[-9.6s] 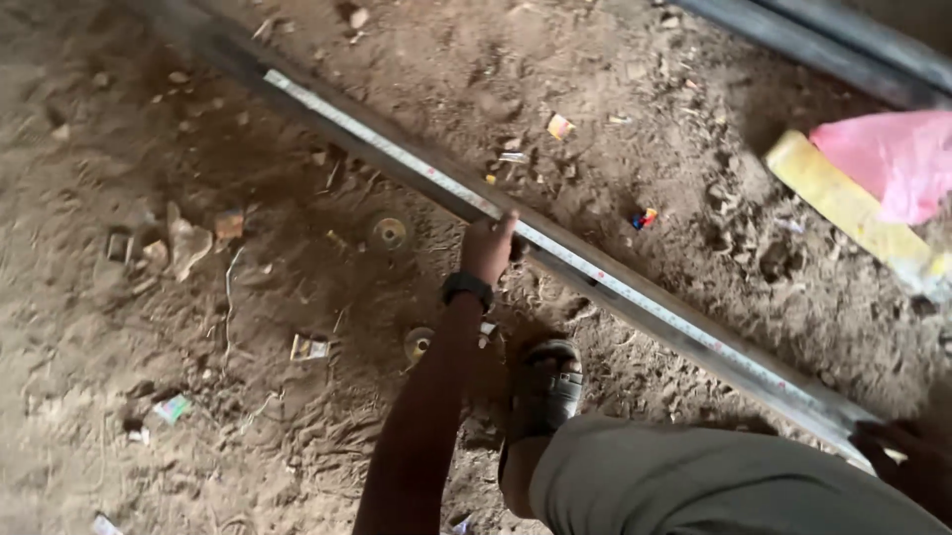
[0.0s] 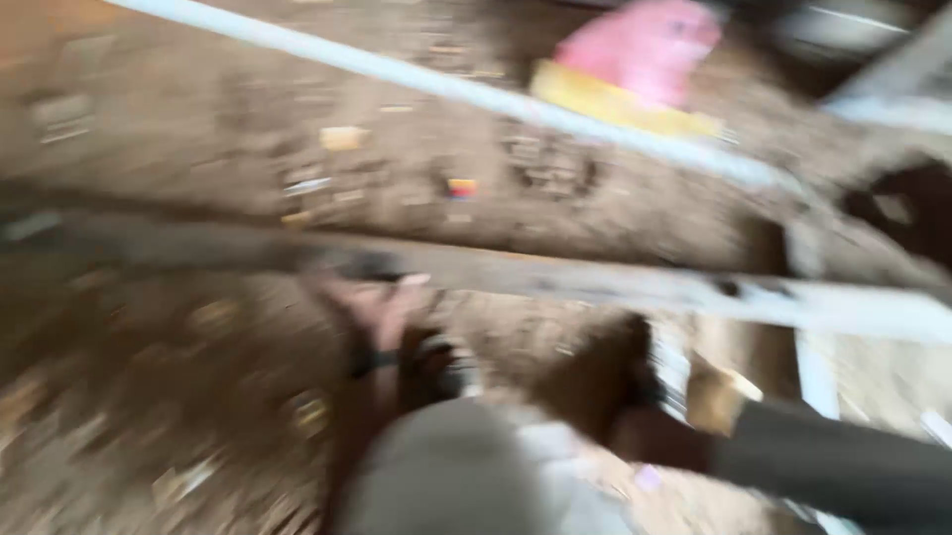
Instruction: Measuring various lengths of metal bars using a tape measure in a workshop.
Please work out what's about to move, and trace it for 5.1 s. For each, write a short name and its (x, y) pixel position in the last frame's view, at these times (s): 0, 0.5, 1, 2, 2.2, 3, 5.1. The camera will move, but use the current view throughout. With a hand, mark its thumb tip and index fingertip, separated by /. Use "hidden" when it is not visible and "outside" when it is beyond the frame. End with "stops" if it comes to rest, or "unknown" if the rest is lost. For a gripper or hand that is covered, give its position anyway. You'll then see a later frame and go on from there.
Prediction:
left hand: (421, 275)/(311, 258) (403, 281)/(295, 254) (405, 288)/(310, 259) (384, 308)/(296, 281) (381, 309)/(293, 284) (382, 314)/(296, 288) outside

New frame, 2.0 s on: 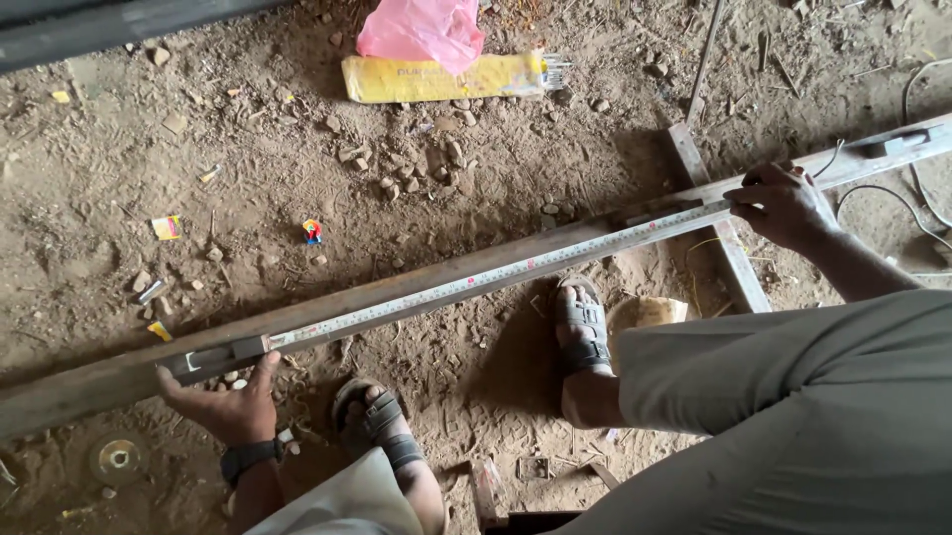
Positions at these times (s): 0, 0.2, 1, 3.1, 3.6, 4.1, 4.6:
tape measure with blue case and white blade: (513, 270) (515, 270) (517, 272) hidden (946, 114) (568, 120) (630, 47)
left hand: (271, 353)/(161, 370) (272, 354)/(161, 374) (276, 357)/(168, 376) (748, 185)/outside outside/(929, 119) (546, 121)/(529, 65) (620, 62)/(584, 90)
right hand: (733, 210)/(731, 199) (732, 211)/(730, 199) (735, 213)/(731, 201) (936, 323)/(928, 316) outside outside outside/(693, 530)

